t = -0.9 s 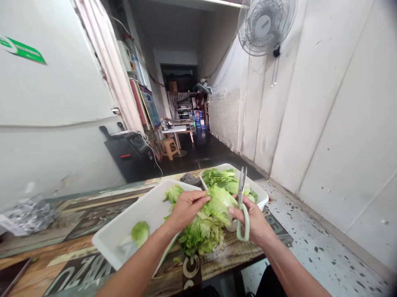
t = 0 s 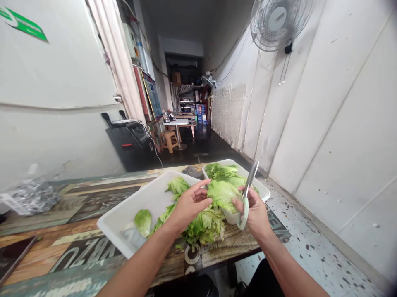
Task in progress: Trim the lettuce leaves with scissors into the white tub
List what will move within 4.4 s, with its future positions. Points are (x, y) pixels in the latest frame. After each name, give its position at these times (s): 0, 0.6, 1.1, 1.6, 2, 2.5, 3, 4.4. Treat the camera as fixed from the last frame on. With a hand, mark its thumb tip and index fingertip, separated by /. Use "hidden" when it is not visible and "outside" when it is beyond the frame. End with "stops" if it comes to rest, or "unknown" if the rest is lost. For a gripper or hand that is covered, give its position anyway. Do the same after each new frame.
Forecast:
green-handled scissors: (246, 198) (241, 196) (241, 185) (238, 185) (258, 172) (234, 242) (210, 252) (224, 240)
broad pale lettuce leaf: (223, 196) (220, 194) (224, 188) (222, 189) (233, 178) (233, 178) (233, 178) hidden
small round lettuce leaf: (143, 222) (143, 222) (143, 222) (143, 222) (143, 222) (144, 221) (149, 209) (231, 170)
left hand: (212, 200)/(210, 181) (209, 194)/(209, 181) (199, 203)/(202, 192) (222, 194)/(224, 197) (199, 203)/(203, 210) (146, 220)/(145, 217) (157, 213)/(155, 211) (223, 175)/(224, 176)
right hand: (230, 202)/(238, 192) (227, 199)/(234, 190) (229, 189)/(234, 183) (229, 189)/(233, 184) (249, 169)/(253, 166) (225, 248)/(224, 243) (201, 256)/(201, 257) (225, 232)/(213, 245)

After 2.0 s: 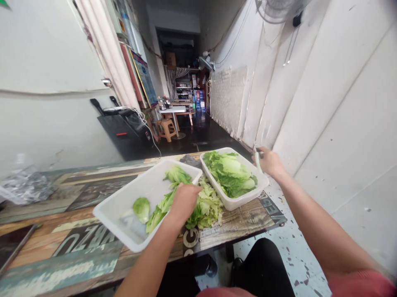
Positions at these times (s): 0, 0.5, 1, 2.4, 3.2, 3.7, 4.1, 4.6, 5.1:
green-handled scissors: (257, 159) (231, 227) (207, 237) (221, 226) (218, 218) (209, 220) (211, 219) (219, 209) (217, 217)
small round lettuce leaf: (141, 209) (141, 209) (145, 197) (229, 157) (225, 164) (225, 164) hidden hidden hidden
long ruffled lettuce leaf: hidden hidden hidden hidden (158, 219) (160, 177) (182, 172) (193, 187) (211, 175)
left hand: (196, 191)/(201, 198) (143, 208)/(142, 205) (154, 201)/(152, 199) (221, 163)/(222, 163) (172, 210)/(170, 203) (153, 182)/(151, 185) (186, 177)/(186, 175) (203, 187)/(200, 184) unknown
right hand: (248, 156)/(252, 153) (221, 233)/(221, 228) (198, 241)/(198, 241) (222, 218)/(210, 230) (216, 219)/(209, 225) (209, 220)/(202, 228) (208, 215)/(203, 226) (208, 211)/(212, 212) (219, 209)/(208, 223)

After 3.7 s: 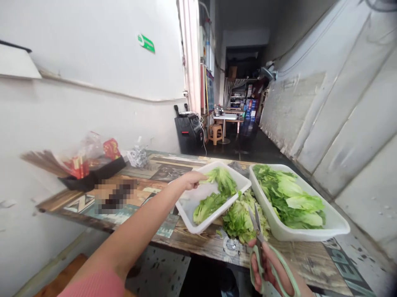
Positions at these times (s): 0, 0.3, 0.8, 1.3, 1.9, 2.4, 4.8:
green-handled scissors: (261, 241) (265, 241) (274, 235) (270, 242) (289, 262) (267, 243) hidden
long ruffled lettuce leaf: (214, 177) (238, 179) (245, 198) (266, 192) (290, 186) hidden hidden
left hand: (209, 179)/(206, 181) (240, 185)/(241, 183) (254, 201)/(253, 198) unknown
right hand: (262, 241)/(249, 245) (266, 235)/(254, 244) (262, 230)/(262, 233) (275, 235)/(256, 243) (294, 255)/(271, 259) (270, 243)/(256, 246) unknown

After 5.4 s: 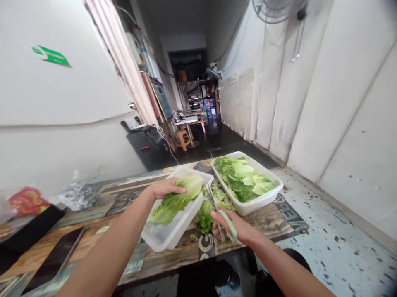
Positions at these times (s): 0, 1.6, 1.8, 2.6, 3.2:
green-handled scissors: (218, 214) hidden hidden (225, 224) (230, 216)
large lettuce leaf: (183, 194) (235, 169) hidden hidden hidden
left hand: (186, 192)/(189, 191) (176, 189)/(182, 180) (165, 200)/(171, 194) (181, 183)/(181, 190) (221, 193)/(213, 202)

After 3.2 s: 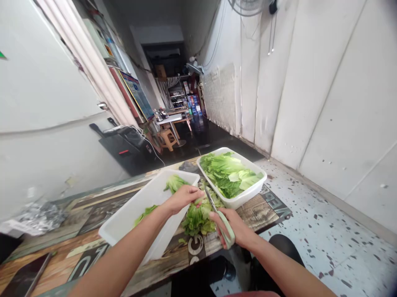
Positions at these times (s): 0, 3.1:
left hand: (206, 193)/(199, 203) (178, 189)/(177, 190)

